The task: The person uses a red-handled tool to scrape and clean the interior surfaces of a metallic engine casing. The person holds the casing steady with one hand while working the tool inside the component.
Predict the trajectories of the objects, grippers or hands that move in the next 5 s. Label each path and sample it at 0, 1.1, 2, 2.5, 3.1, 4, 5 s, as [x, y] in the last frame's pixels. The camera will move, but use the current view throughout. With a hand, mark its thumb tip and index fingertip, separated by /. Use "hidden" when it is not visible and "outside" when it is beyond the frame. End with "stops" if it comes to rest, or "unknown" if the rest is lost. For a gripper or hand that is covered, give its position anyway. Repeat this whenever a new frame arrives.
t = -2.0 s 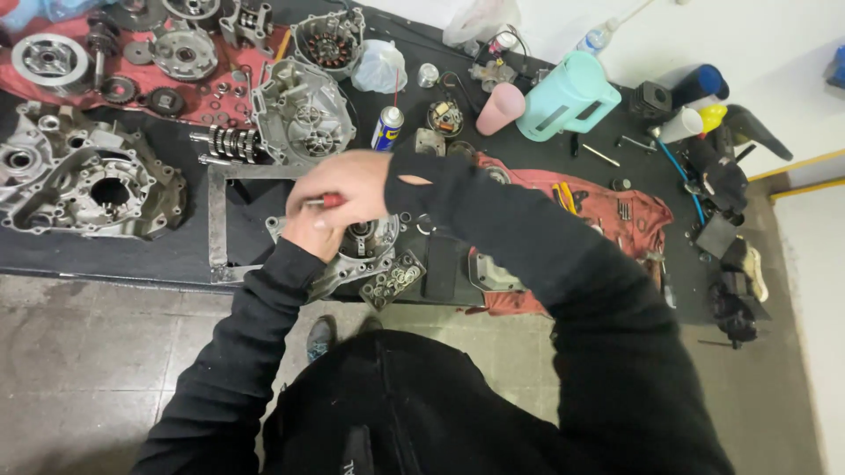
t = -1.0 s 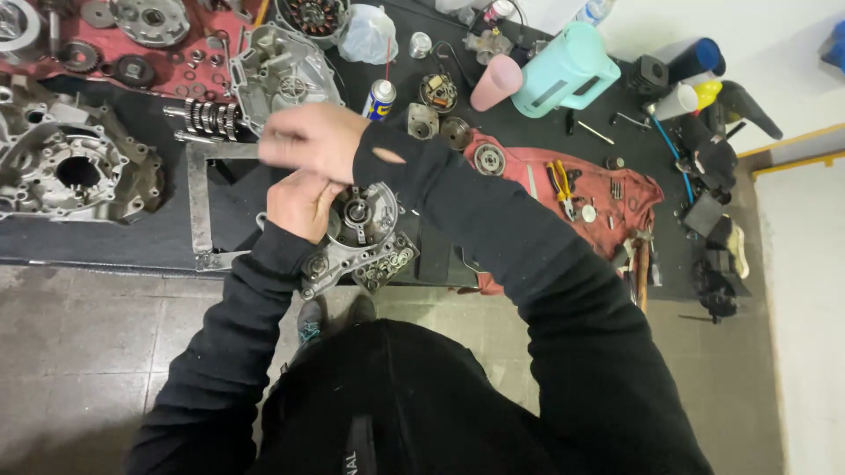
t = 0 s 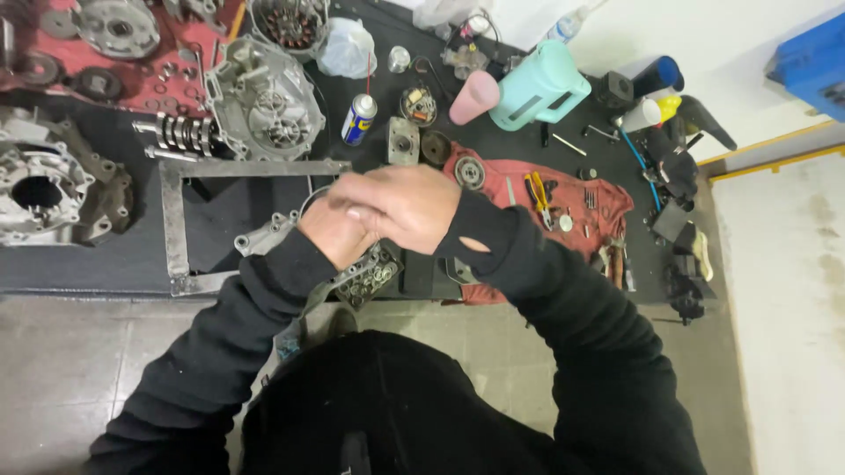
red-handled T-shaped tool: hidden [393, 213] [400, 224] [399, 224] [369, 205] [385, 214] [353, 214]
left hand: [387, 227]/[390, 203] [395, 228]/[392, 214] [388, 224]/[392, 208] [390, 226]/[387, 214] [391, 228]/[389, 215] [386, 223]/[389, 211] [363, 255]/[359, 198]
right hand: [350, 214]/[332, 195] [382, 225]/[391, 190] [413, 254]/[467, 218] [409, 262]/[449, 223] [393, 276]/[390, 226] [395, 314]/[383, 261] [393, 225]/[350, 222]

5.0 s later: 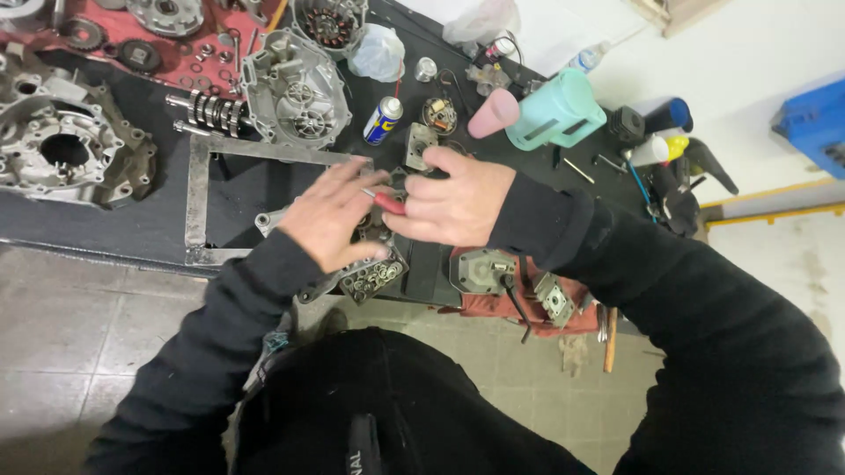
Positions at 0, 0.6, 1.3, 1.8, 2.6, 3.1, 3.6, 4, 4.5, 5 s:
red-handled T-shaped tool: [392, 206] [406, 216] [421, 225] [403, 257] [428, 250] [416, 239] [414, 216] [381, 207] [392, 219] [414, 213]
left hand: [388, 249]/[393, 195] [368, 284]/[356, 188] [373, 266]/[353, 185] [375, 265]/[355, 189] [372, 270]/[356, 193] [374, 272]/[364, 190] [401, 238]/[394, 225] [392, 238]/[397, 224] [394, 242]/[396, 231] [397, 244]/[394, 234]
right hand: [427, 221]/[388, 213] [412, 247]/[425, 233] [407, 237]/[429, 213] [409, 251]/[418, 233] [434, 263]/[420, 238] [409, 262]/[410, 232] [414, 295]/[417, 244] [392, 268]/[382, 224] [401, 282]/[417, 256] [431, 251]/[421, 224]

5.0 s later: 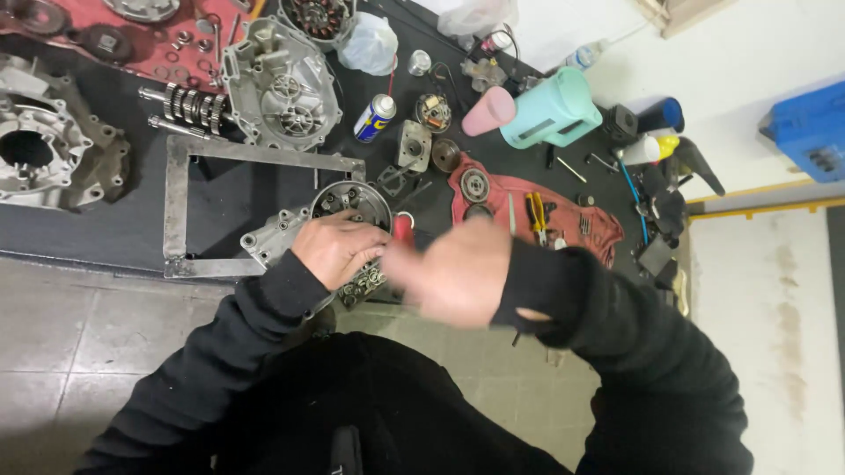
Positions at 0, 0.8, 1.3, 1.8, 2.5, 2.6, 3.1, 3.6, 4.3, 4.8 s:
red-handled T-shaped tool: [403, 234] [413, 272] [412, 264] [387, 226] [385, 240] [385, 226] [412, 260] [396, 253] [391, 276] [382, 271]
left hand: [385, 258]/[382, 246] [386, 261]/[386, 246] [386, 259]/[381, 247] [384, 257]/[386, 246] [385, 262]/[384, 247] [386, 259]/[383, 242] [384, 258]/[382, 244] [384, 256]/[376, 244] [375, 253]/[369, 240] [363, 283]/[354, 190]
right hand: [420, 274]/[410, 245] [420, 253]/[404, 230] [417, 256]/[393, 233] [394, 249]/[432, 247] [394, 270]/[422, 250] [393, 243]/[431, 240] [423, 241]/[417, 226] [409, 249]/[401, 233] [408, 288]/[383, 255] [377, 299]/[396, 260]

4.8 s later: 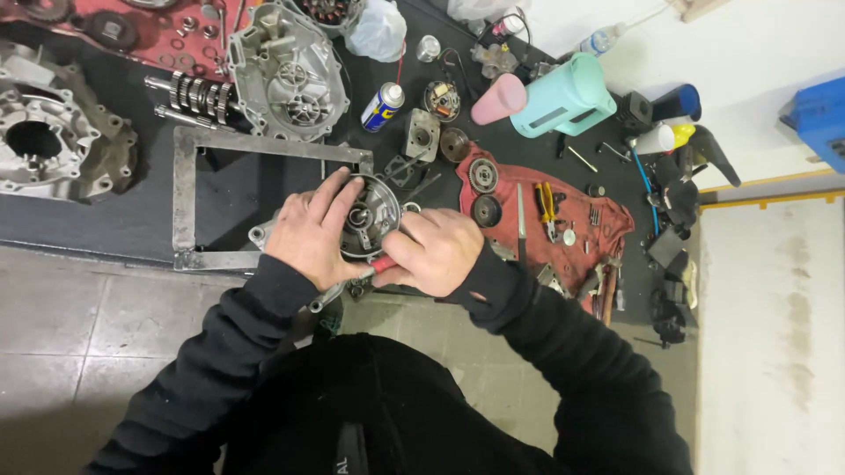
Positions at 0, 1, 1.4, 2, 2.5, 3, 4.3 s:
red-handled T-shaped tool: [384, 264] [432, 191] [404, 268] [463, 241] [439, 243] [386, 232] [443, 227]
silver engine casing with round housing: [334, 237] [340, 226] [337, 231] [353, 229] [359, 230] [356, 233] [354, 222]
left hand: [365, 275]/[358, 180] [371, 266]/[347, 168] [367, 272]/[350, 170] [371, 263]/[334, 165] [371, 256]/[340, 170] [369, 257]/[342, 175] [423, 257]/[422, 250]
right hand: [378, 292]/[399, 253] [410, 217]/[427, 207] [385, 291]/[405, 266] [447, 263]/[453, 241] [434, 267]/[433, 235] [384, 253]/[397, 240] [455, 231]/[429, 244]

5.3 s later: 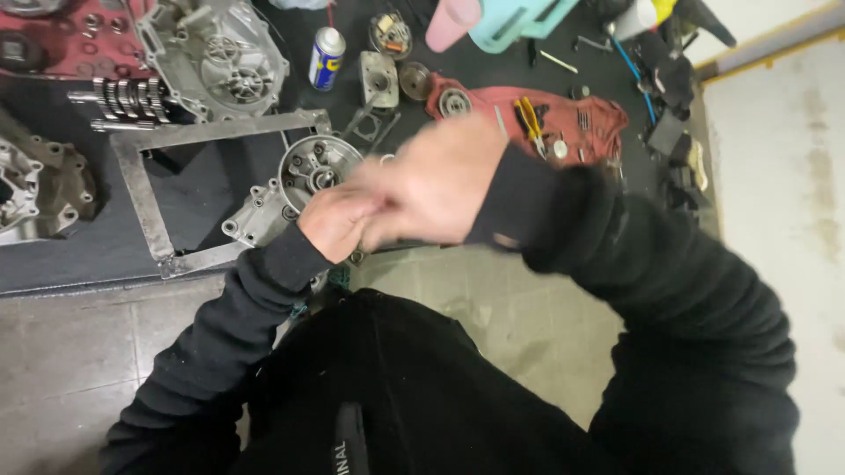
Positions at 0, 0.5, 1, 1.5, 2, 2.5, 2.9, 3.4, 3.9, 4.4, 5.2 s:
red-handled T-shaped tool: [385, 202] [389, 218] [390, 202] [388, 222] [385, 227] [363, 192] [365, 253] [376, 225] [390, 265] [485, 157] [384, 215]
silver engine casing with round housing: [300, 206] [303, 208] [304, 210] [302, 216] [300, 209] [305, 202] [311, 210] stops
left hand: [383, 224]/[388, 214] [372, 227]/[390, 214] [381, 231]/[388, 222] [381, 231]/[391, 223] [374, 222]/[388, 220] [376, 230]/[383, 225] [340, 249]/[335, 209] [343, 241]/[332, 198] [331, 242]/[329, 193] [182, 304]/[169, 291] [315, 232]/[299, 143]
right hand: [374, 268]/[351, 199] [391, 304]/[375, 241] [374, 270]/[369, 214] [400, 257]/[440, 200] [421, 300]/[428, 244] [367, 214]/[407, 201] [371, 275]/[358, 252] [364, 251]/[357, 242] [391, 306]/[386, 286] [498, 186]/[490, 122] [390, 233]/[385, 205]

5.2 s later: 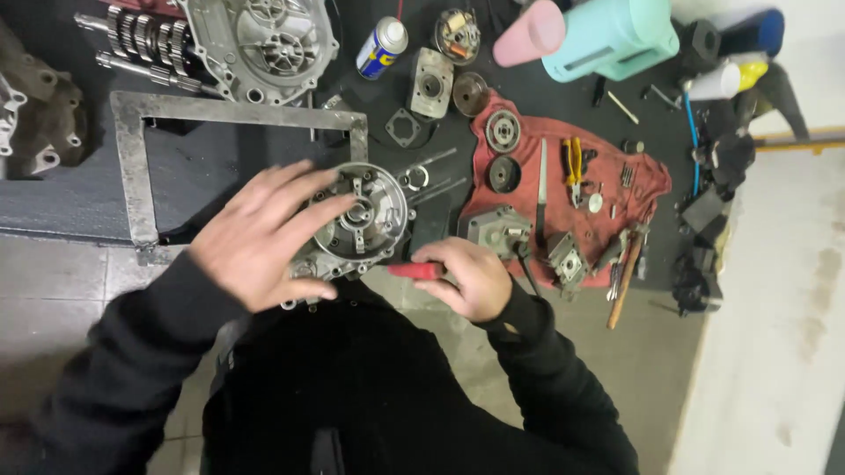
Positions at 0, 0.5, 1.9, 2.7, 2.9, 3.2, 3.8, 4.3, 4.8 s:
red-handled T-shaped tool: [415, 270] [414, 257] [351, 292] [345, 258] [345, 266] [354, 265] [346, 265] [360, 257] [340, 260]
silver engine casing with round housing: [330, 231] [351, 220] [353, 205] [374, 212] [374, 220] [386, 224] [380, 213] [377, 216] [378, 222]
left hand: [337, 290]/[341, 191] [368, 261]/[435, 173] [371, 249]/[432, 163] [371, 238]/[449, 202] [371, 243]/[448, 207] [370, 242]/[445, 203] [373, 240]/[448, 201] [372, 243]/[446, 205] [367, 245]/[445, 208]
right hand: [417, 291]/[418, 262] [418, 271]/[423, 241] [342, 319]/[356, 287] [340, 278]/[351, 246] [331, 279]/[356, 262] [337, 255]/[367, 264] [336, 284]/[356, 254] [346, 283]/[347, 257] [327, 265]/[357, 245]

